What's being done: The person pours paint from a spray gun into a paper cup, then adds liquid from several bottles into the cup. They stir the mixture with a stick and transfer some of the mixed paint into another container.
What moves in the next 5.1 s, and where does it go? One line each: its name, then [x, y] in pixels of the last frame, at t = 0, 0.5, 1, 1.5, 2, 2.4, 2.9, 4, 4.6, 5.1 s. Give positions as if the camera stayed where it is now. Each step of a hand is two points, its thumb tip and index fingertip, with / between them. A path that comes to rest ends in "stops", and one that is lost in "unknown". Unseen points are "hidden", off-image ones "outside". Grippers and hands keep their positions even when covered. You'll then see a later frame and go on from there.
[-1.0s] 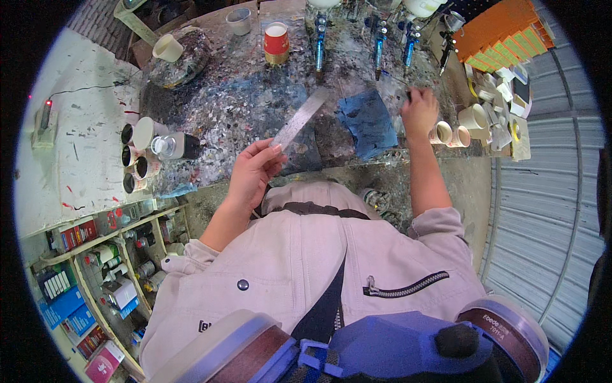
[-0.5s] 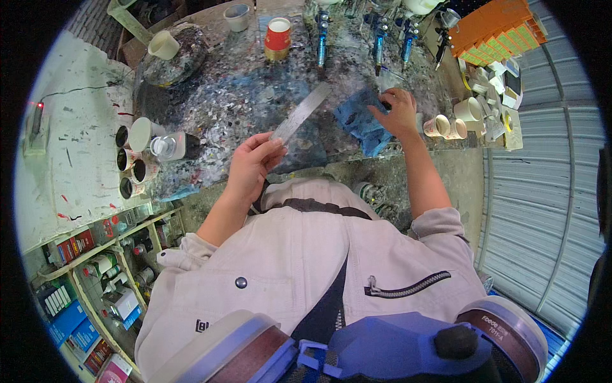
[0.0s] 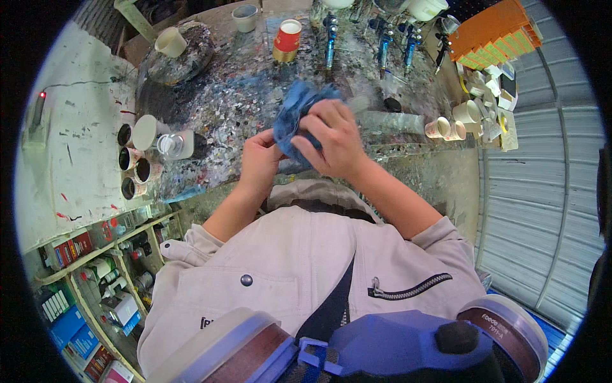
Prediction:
flat metal stirring stick: hidden hidden hidden [303, 141] [298, 135] [311, 133] [320, 117] [268, 144] [282, 133] [305, 109]
blue wiping cloth: [299, 120] [292, 156] [284, 171] [350, 125] [272, 143] [314, 138] [359, 97] [330, 88] stops
white paper cone strainer: hidden hidden hidden hidden hidden hidden hidden outside outside [474, 7]
left hand: [287, 136]/[292, 134] [278, 150]/[283, 147] [262, 160]/[265, 155] [259, 166]/[261, 161] [264, 148]/[269, 147] [271, 140]/[273, 137] [280, 137]/[279, 135] [252, 185]/[249, 182] [263, 170]/[260, 169] [278, 136]/[274, 134]
right hand: [297, 140]/[305, 129] [285, 131]/[290, 132] [271, 138]/[281, 143] [352, 99]/[350, 90] [285, 174]/[289, 149] [316, 140]/[306, 114] [364, 87]/[346, 88] outside unknown

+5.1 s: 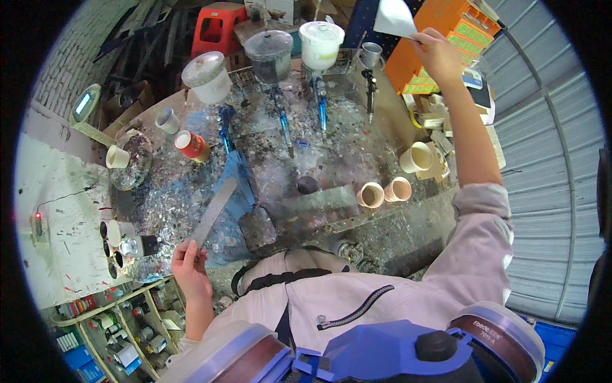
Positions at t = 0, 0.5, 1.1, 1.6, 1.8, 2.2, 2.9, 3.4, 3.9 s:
flat metal stirring stick: [213, 214] [212, 223] [307, 175] [329, 205] [334, 201] [282, 212] [218, 239] [184, 242] [185, 242]
cream paper mixing cup: [118, 157] [118, 157] [118, 157] [118, 156] [119, 155] [121, 151] [185, 241] [188, 245] [183, 247]
white paper cone strainer: [394, 18] [370, 37] stops
left hand: [190, 244]/[188, 242] [193, 255]/[190, 251] [214, 206]/[211, 198] [129, 148]/[110, 174] [129, 147]/[113, 166] [133, 145]/[118, 156] [203, 248]/[183, 229] [204, 253]/[185, 230] [186, 293]/[185, 289]
right hand: [410, 41]/[413, 39] [386, 50]/[384, 36] [295, 198]/[283, 198] [342, 227]/[336, 219] [341, 227]/[336, 226] [299, 230]/[296, 230] [230, 237]/[233, 239] [187, 244]/[186, 239] [188, 246]/[188, 239]

